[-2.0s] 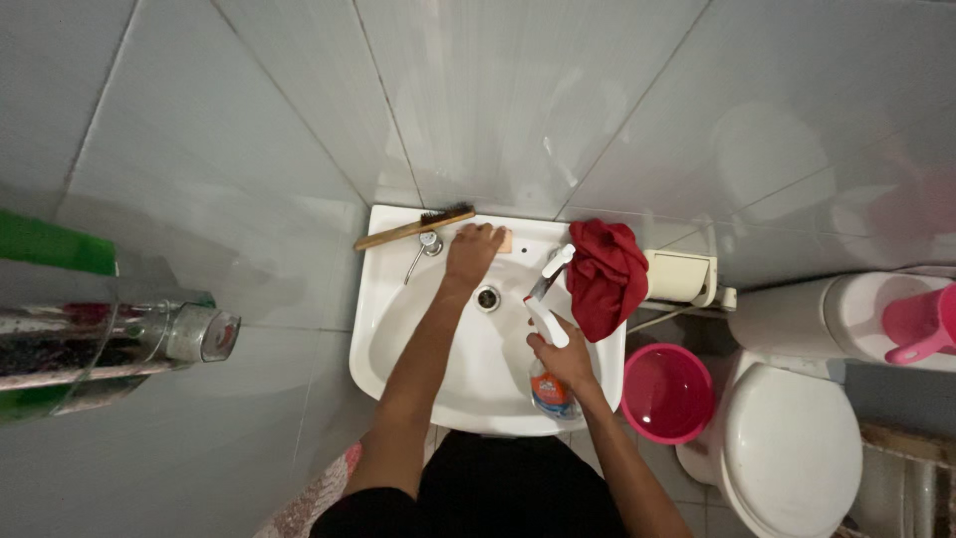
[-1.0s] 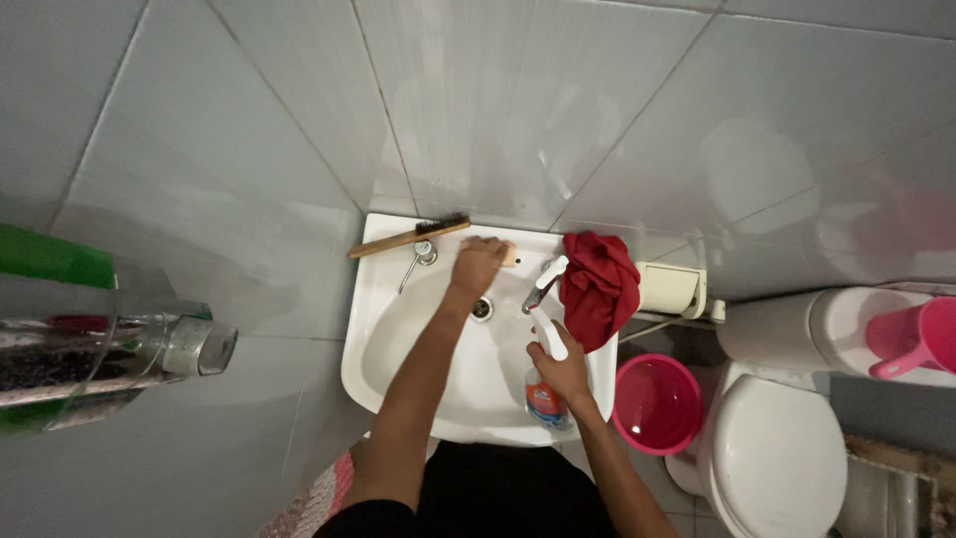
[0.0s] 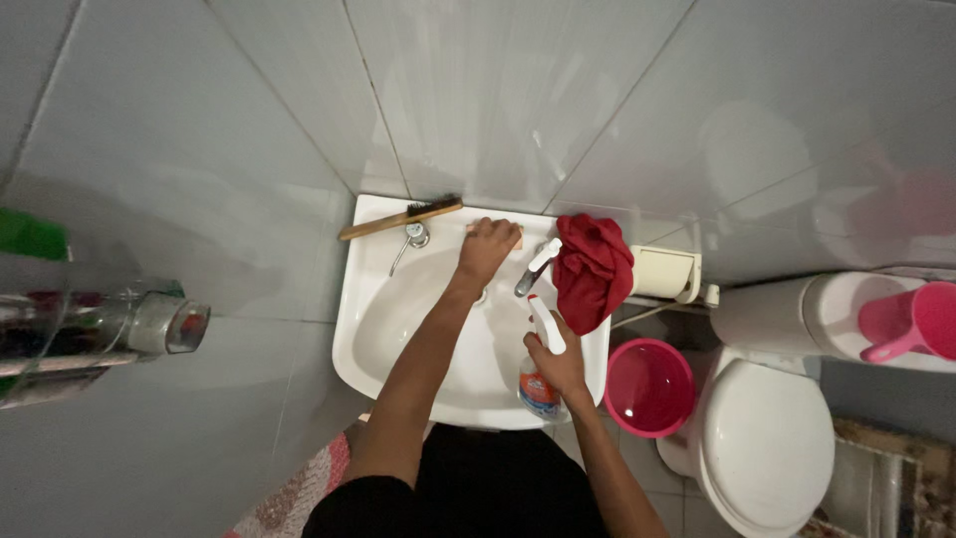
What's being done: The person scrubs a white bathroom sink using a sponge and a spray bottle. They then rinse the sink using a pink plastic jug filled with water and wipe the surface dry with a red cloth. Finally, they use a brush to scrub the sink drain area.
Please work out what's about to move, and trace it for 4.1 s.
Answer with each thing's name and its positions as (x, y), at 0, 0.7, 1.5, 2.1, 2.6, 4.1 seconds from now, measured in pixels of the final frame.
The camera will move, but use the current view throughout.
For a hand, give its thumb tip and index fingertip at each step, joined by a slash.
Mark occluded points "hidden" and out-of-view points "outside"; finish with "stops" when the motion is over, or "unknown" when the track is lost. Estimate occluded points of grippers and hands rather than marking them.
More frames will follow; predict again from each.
small wooden scrub block: (499, 235) (488, 226) (432, 269) (372, 260) (366, 281) (377, 272)
spray bottle with white trigger head: (542, 362) (544, 362) (531, 366) (527, 366) stops
left hand: (499, 244)/(513, 227) (495, 233)/(505, 225) (429, 282)/(436, 265) (391, 270)/(363, 252) (384, 290)/(359, 272) (391, 286)/(371, 261)
right hand: (528, 337)/(532, 322) (533, 335)/(536, 319) (518, 338)/(520, 321) (512, 336)/(515, 322) (505, 347)/(512, 322) (502, 341)/(505, 322)

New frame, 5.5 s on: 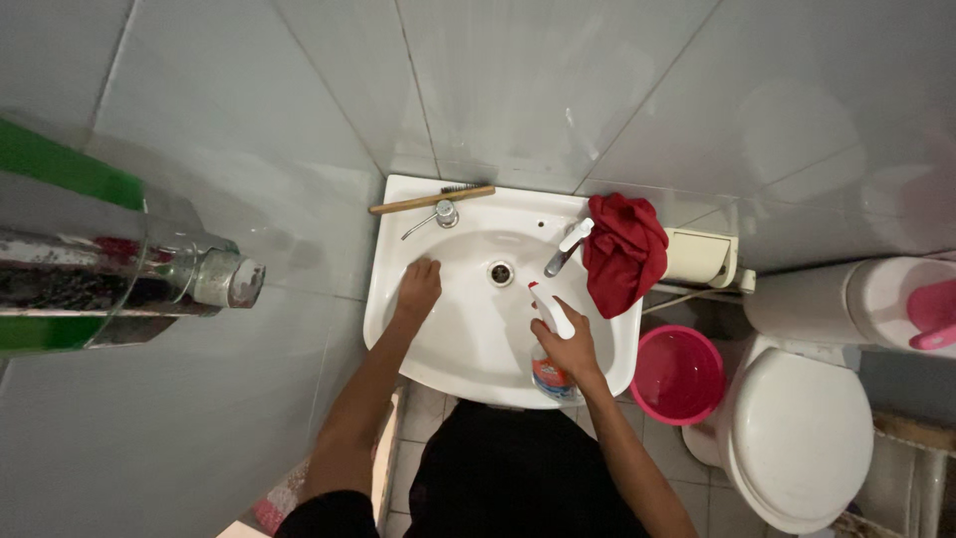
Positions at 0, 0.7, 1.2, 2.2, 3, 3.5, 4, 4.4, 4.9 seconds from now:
small wooden scrub block: (423, 275) (429, 308) (497, 352) (496, 361) (512, 372) (483, 363) (434, 337) (502, 353) (507, 355)
left hand: (433, 273)/(435, 261) (442, 321)/(434, 298) (497, 369)/(500, 351) (498, 377)/(494, 362) (511, 386)/(505, 370) (492, 371)/(473, 360) (446, 347)/(432, 336) (499, 367)/(500, 353) (500, 364)/(515, 341)

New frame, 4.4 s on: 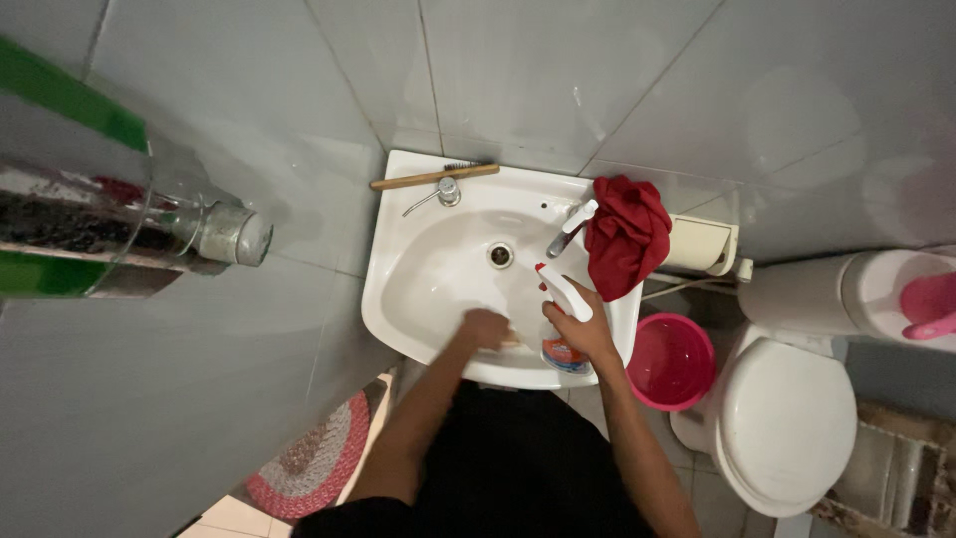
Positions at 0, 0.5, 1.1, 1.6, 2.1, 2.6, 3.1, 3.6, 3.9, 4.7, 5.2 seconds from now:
small wooden scrub block: (502, 336) (507, 338) (445, 273) (486, 268) (535, 347) (513, 343) (534, 349) (506, 350) (405, 299) (411, 260) (415, 266)
spray bottle with white trigger head: (563, 327) (562, 334) (566, 333) (576, 335) (573, 334) (585, 328) (597, 327) (595, 318) (593, 325) (592, 328) (601, 343)
left hand: (499, 350)/(500, 336) (499, 347)/(515, 325) (447, 286)/(456, 271) (488, 279)/(495, 263) (550, 358)/(545, 342) (508, 355)/(509, 344) (527, 359)/(535, 351) (504, 358)/(511, 351) (432, 297)/(426, 295) (419, 271)/(421, 260) (419, 275)/(427, 253)
right hand: (546, 307)/(543, 289) (546, 315)/(544, 296) (551, 312)/(552, 292) (563, 319)/(562, 300) (557, 314)/(556, 291) (570, 306)/(571, 286) (586, 304)/(588, 283) (582, 295)/(583, 273) (580, 301)/(581, 280) (580, 303)/(581, 283) (587, 316)/(589, 297)

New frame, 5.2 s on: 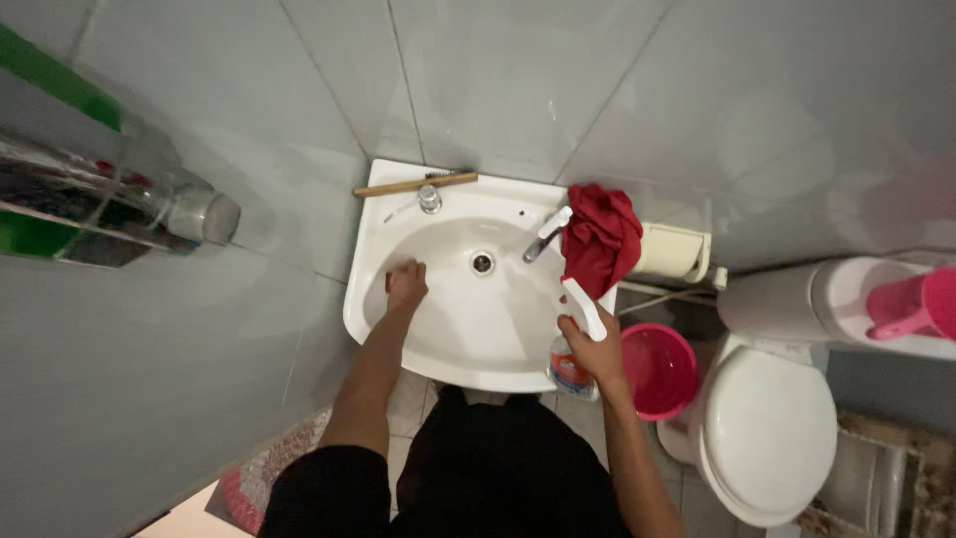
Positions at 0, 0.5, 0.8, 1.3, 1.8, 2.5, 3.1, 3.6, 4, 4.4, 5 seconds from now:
small wooden scrub block: (400, 276) (394, 287) (409, 298) (528, 359) (444, 354) (452, 355) (513, 362) (407, 268) (450, 236) (473, 229) (471, 233)
spray bottle with white trigger head: (575, 345) (576, 356) (570, 354) (571, 340) (578, 332) (576, 327) (568, 328) (564, 332) (560, 332) (565, 323) (565, 322)
left hand: (404, 285)/(412, 264) (404, 295)/(404, 286) (433, 294)/(427, 294) (538, 368)/(535, 359) (437, 361)/(446, 353) (457, 363)/(457, 353) (506, 369)/(520, 360) (426, 279)/(424, 277) (466, 253)/(466, 251) (483, 250)/(484, 249) (476, 252)/(481, 250)
right hand: (561, 319)/(564, 301) (561, 333)/(562, 312) (551, 333)/(552, 315) (557, 320)/(558, 301) (562, 313)/(562, 295) (560, 312)/(559, 295) (557, 310)/(555, 289) (551, 315)/(551, 293) (550, 316)/(549, 295) (554, 303)/(559, 280) (555, 302)/(556, 282)

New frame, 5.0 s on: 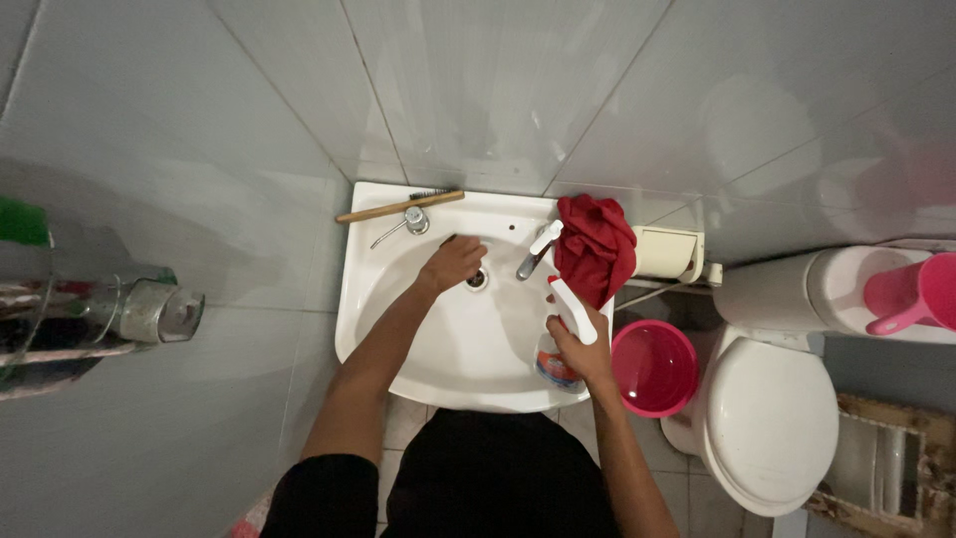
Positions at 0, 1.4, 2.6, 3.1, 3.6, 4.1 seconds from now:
small wooden scrub block: (459, 244) (521, 218) (450, 232) (388, 268) (374, 253) (369, 240)
spray bottle with white trigger head: (563, 341) (562, 338) (544, 341) (533, 345) stops
left hand: (465, 263)/(470, 260) (511, 231)/(519, 226) (443, 248)/(451, 235) (391, 285)/(388, 269) (386, 262)/(372, 248) (387, 250)/(369, 235)
right hand: (552, 320)/(551, 298) (548, 317)/(547, 298) (529, 322)/(526, 301) (517, 328)/(513, 308) stops

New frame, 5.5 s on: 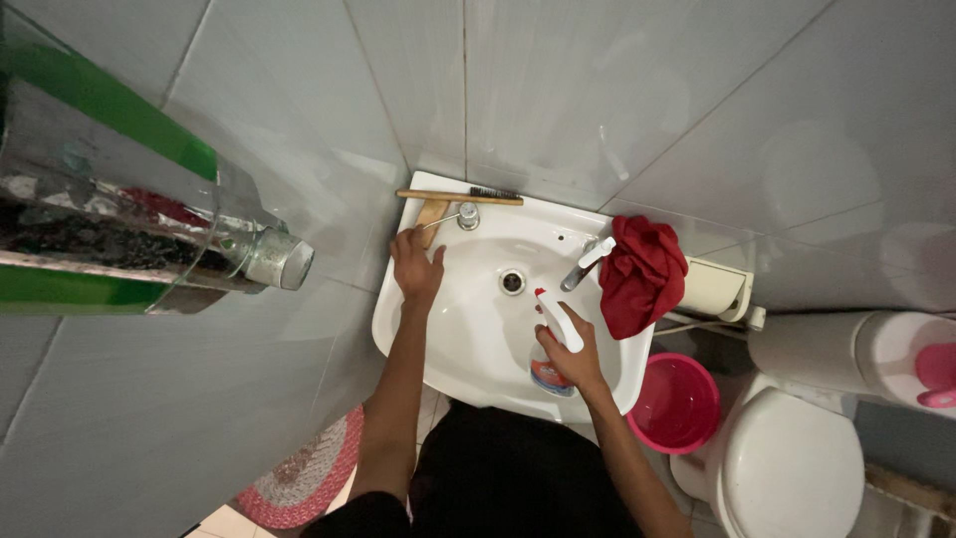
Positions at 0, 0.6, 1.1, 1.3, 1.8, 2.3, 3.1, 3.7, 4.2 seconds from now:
spray bottle with white trigger head: (553, 350) (532, 333) (483, 330) (470, 330) (462, 347) (470, 344) (462, 290) (493, 284) (539, 291)
pink plastic jug: (937, 372) (937, 372) (937, 372) (937, 372) (937, 372) outside (598, 323) (535, 313) (554, 318)
left hand: (442, 250)/(420, 226) (536, 360)/(535, 306) (514, 326)/(498, 296) (494, 314)/(481, 298) (490, 322)/(479, 315) (500, 324)/(492, 310) (484, 277)/(484, 249) (530, 272)/(537, 247) (579, 269)/(587, 255)
right hand: (539, 328)/(539, 310) (506, 321)/(517, 299) (485, 353)/(517, 284) (596, 339)/(618, 303) (945, 425)/outside (943, 387)/(944, 408) (643, 403)/(642, 397) (569, 359)/(578, 356) (563, 352)/(575, 345)

